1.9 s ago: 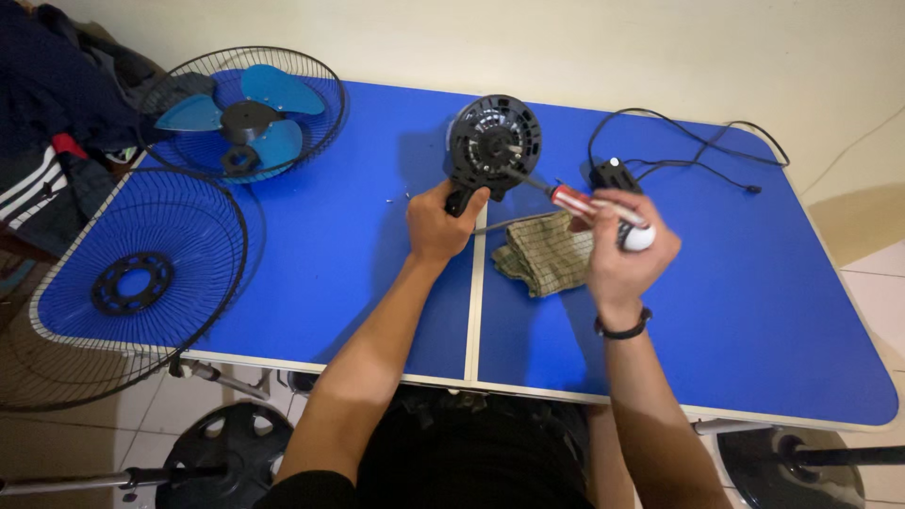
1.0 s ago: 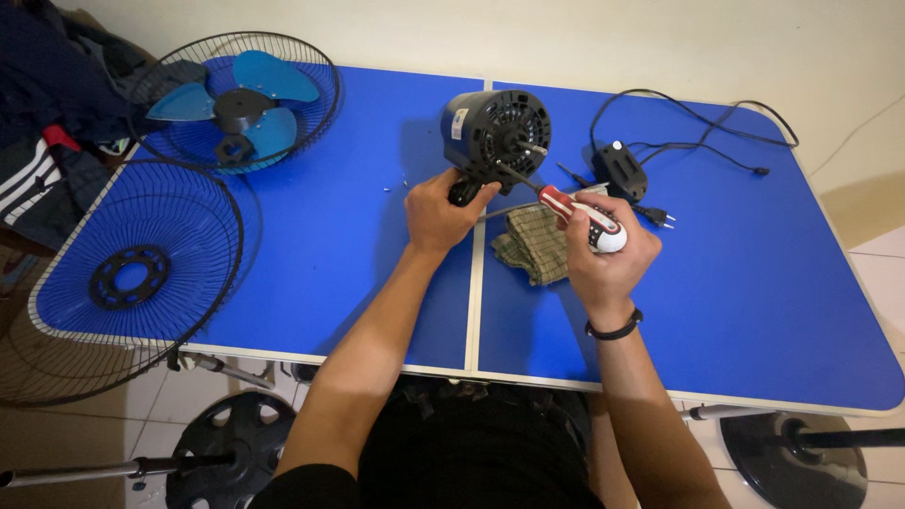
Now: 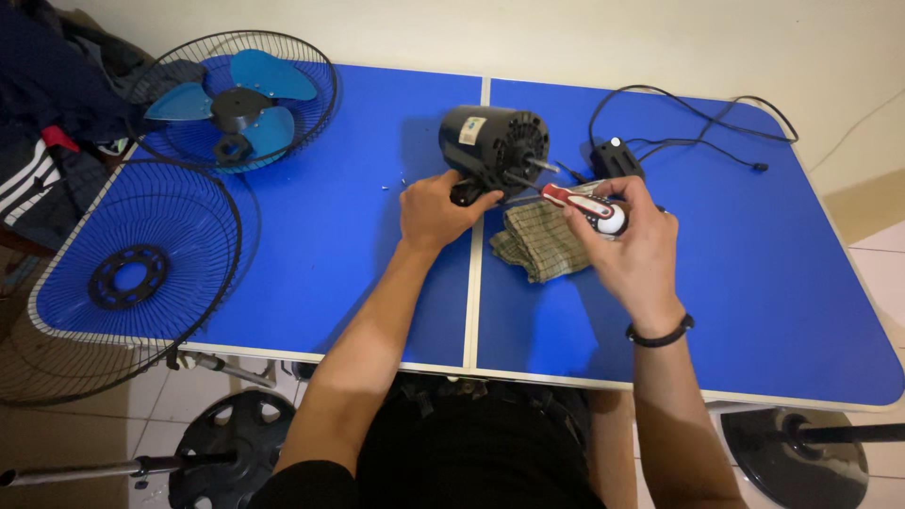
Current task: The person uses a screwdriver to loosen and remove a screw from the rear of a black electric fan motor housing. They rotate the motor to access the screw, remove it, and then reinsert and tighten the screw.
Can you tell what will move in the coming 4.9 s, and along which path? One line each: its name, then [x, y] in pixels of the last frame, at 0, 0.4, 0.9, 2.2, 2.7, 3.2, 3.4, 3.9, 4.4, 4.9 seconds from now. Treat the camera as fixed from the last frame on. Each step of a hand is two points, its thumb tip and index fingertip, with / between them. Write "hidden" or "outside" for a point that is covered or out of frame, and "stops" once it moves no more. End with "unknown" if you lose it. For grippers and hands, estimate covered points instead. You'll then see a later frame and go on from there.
red and white screwdriver: [568, 199] [571, 203] [574, 209] [590, 212] [585, 198] [582, 200] [578, 201] [579, 207] [578, 209] [582, 217]
right hand: [571, 208]/[598, 195] [585, 202]/[606, 206] [607, 198]/[591, 216] [618, 210]/[618, 210] [599, 210]/[616, 199] [596, 211]/[614, 200] [589, 214]/[609, 201] [592, 215]/[612, 210] [595, 219]/[603, 218] [616, 208]/[609, 249]

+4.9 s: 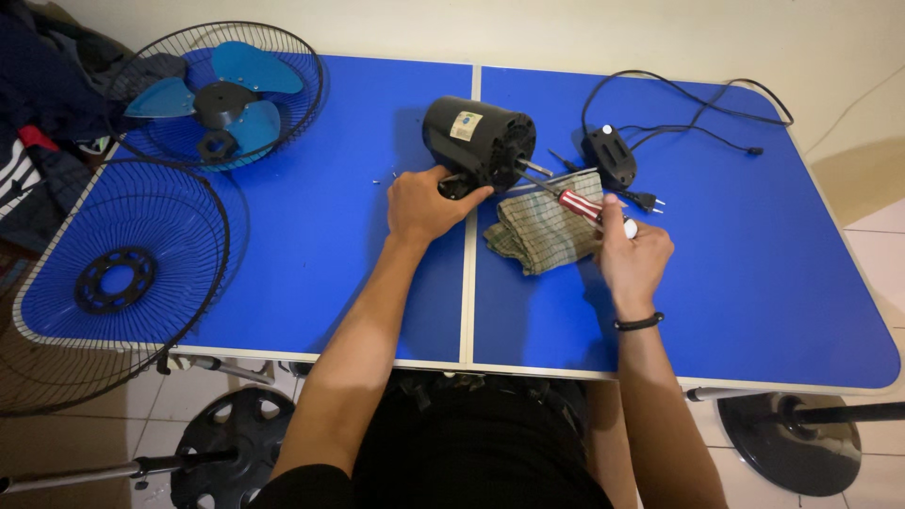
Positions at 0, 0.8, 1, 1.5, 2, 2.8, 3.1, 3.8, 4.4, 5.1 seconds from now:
black fan motor: [479, 141] [482, 143] [483, 144] [479, 141] [480, 117] [474, 113] [467, 114] [470, 107] [488, 136] [448, 105]
red and white screwdriver: [577, 205] [575, 208] [576, 209] [576, 205] [558, 202] [533, 214] stops
small silver screw: [393, 174] [393, 174] [393, 174] [393, 174] [393, 174] hidden hidden hidden hidden [466, 166]
left hand: [488, 188]/[460, 179] [490, 193]/[462, 180] [491, 193]/[460, 182] [492, 189]/[457, 182] [472, 156]/[451, 185] [467, 151]/[463, 182] [462, 147]/[462, 182] [462, 145]/[468, 177] [454, 122]/[444, 143] [448, 152]/[441, 156]
right hand: [612, 196]/[605, 237] [593, 206]/[601, 228] [599, 203]/[595, 241] [599, 203]/[592, 227] [564, 220]/[581, 201] [375, 184]/[380, 183] [380, 180]/[385, 185] [378, 179]/[380, 183] [435, 147]/[442, 140] [460, 171]/[471, 159]

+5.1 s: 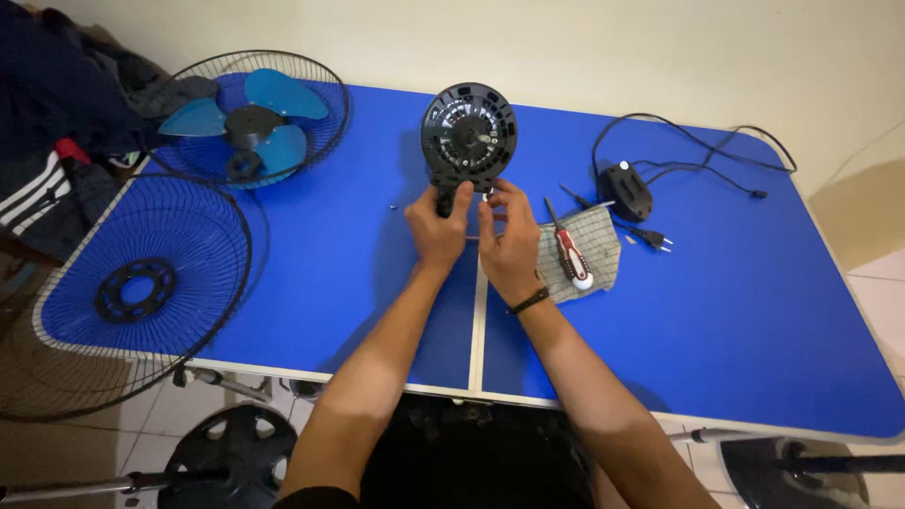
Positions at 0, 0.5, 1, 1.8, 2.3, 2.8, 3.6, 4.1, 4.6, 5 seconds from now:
black fan motor: [468, 139] [466, 138] [465, 139] [467, 139] [470, 124] [469, 143] [482, 143] [498, 160] [504, 165] [513, 169]
left hand: [467, 182]/[459, 186] [467, 183]/[460, 185] [465, 184]/[458, 188] [466, 186]/[458, 189] [473, 186]/[465, 191] [467, 188]/[460, 190] [477, 192]/[469, 187] [488, 204]/[475, 200] [496, 211]/[480, 203] [504, 218]/[481, 211]
right hand: [478, 201]/[489, 190] [473, 209]/[483, 201] [472, 211]/[481, 210] [472, 216]/[483, 214] [469, 208]/[481, 200] [476, 212]/[488, 206] [477, 196]/[490, 189] [567, 101]/[568, 102] [560, 107]/[560, 117] [569, 106]/[569, 114]

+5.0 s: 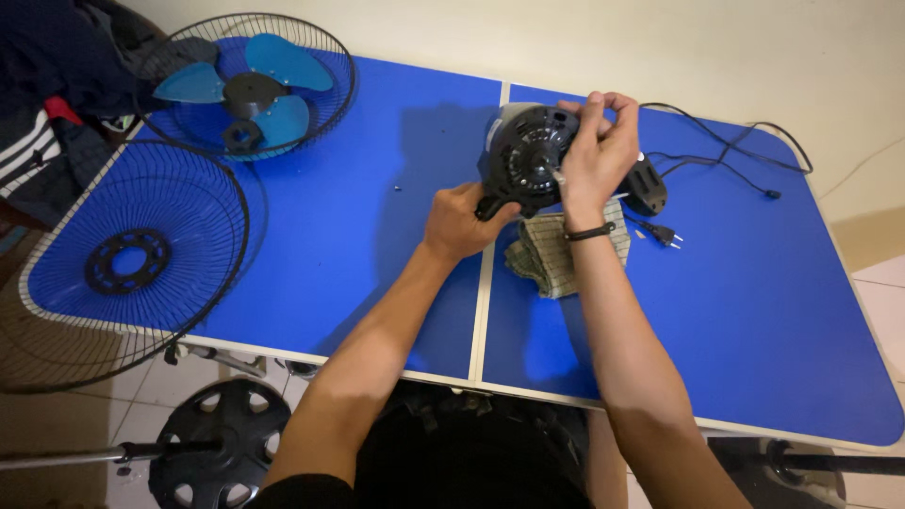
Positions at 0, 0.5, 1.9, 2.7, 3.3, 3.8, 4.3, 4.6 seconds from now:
black fan motor: [532, 156] [538, 152] [562, 173] [550, 183] [524, 170] [486, 146] stops
small silver screw: hidden hidden hidden hidden hidden hidden [520, 127] [502, 134]
left hand: [518, 206]/[494, 197] [519, 201]/[500, 197] [528, 222]/[517, 143] [516, 229]/[514, 153] [524, 209]/[496, 205] [489, 185]/[484, 195] stops
right hand: [598, 92]/[597, 101] [619, 110]/[598, 116] [603, 144]/[580, 133] [592, 165]/[574, 152] [573, 137]/[559, 143] [568, 116]/[571, 124] [523, 131]/[530, 119] [509, 139]/[513, 125]

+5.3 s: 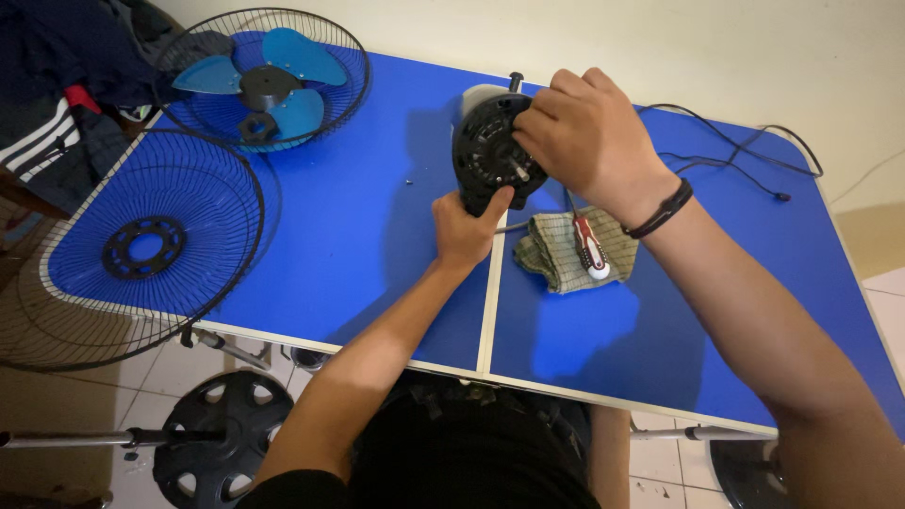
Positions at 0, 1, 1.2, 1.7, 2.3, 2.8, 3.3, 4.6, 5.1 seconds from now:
black fan motor: [499, 146] [502, 146] [504, 147] [490, 141] [462, 131] [472, 135] stops
red and white screwdriver: [585, 235] [585, 235] [585, 235] [585, 235] [580, 230] [591, 130] [565, 156] [547, 135] [556, 141]
left hand: [511, 188]/[495, 203] [511, 192]/[494, 205] [509, 196]/[491, 212] [497, 179]/[492, 199] [472, 166]/[478, 209] [483, 169]/[483, 206] [486, 171]/[482, 200] [497, 180]/[486, 195] [494, 178]/[484, 188]
right hand: [521, 139]/[527, 132] [525, 126]/[534, 115] [529, 131]/[541, 121] [513, 118]/[522, 108] [577, 251]/[593, 238] [610, 157]/[637, 130] [583, 182]/[607, 150] [543, 160]/[580, 116] [552, 162]/[612, 110]

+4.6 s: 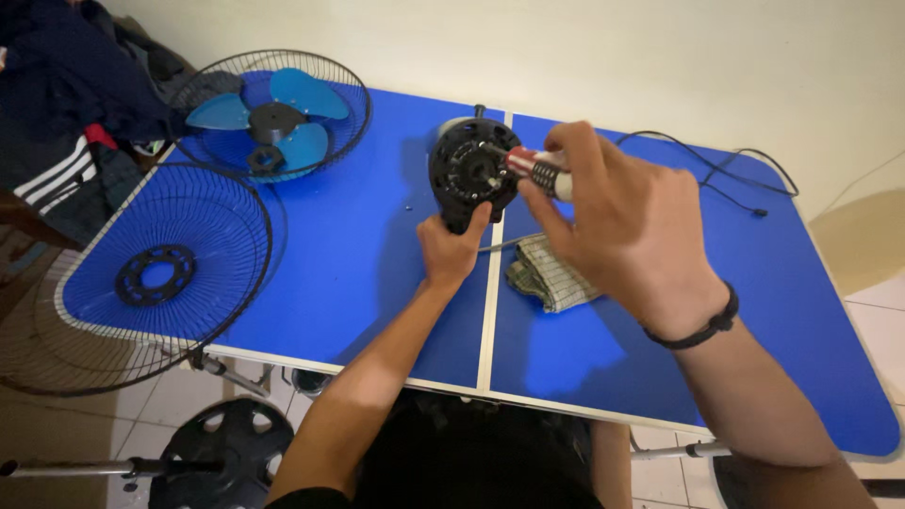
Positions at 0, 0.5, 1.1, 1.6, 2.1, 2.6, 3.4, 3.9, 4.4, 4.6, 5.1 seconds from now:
red and white screwdriver: [526, 164] [534, 169] [537, 173] [545, 164] [544, 169] [542, 170] [554, 173] [551, 173] [560, 175] [563, 176] [568, 177]
right hand: [526, 185]/[557, 146] [535, 187]/[586, 141] [532, 184]/[588, 129] [550, 170]/[596, 144] [549, 180]/[605, 167] [540, 178]/[598, 174] [553, 190]/[611, 146] [566, 182]/[620, 176] [565, 177]/[618, 188] [575, 182]/[627, 186] [576, 177]/[625, 185]

